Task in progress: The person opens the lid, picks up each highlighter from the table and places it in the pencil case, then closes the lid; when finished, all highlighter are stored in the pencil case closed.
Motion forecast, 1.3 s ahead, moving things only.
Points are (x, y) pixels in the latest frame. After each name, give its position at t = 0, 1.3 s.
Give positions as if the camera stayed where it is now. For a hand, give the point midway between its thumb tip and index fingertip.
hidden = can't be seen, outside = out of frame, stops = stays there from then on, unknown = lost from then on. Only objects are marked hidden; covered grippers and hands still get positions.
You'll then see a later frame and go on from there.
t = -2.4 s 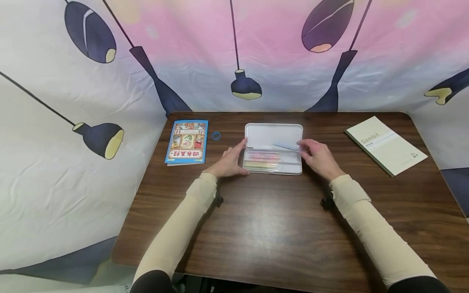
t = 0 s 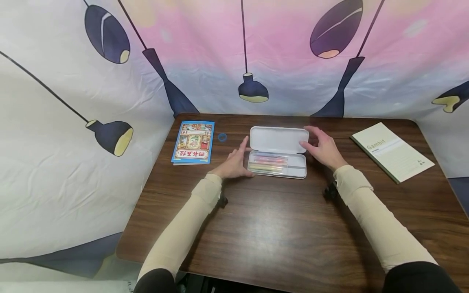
white metal pencil case: (278, 153) (278, 163)
right hand: (297, 135) (296, 163)

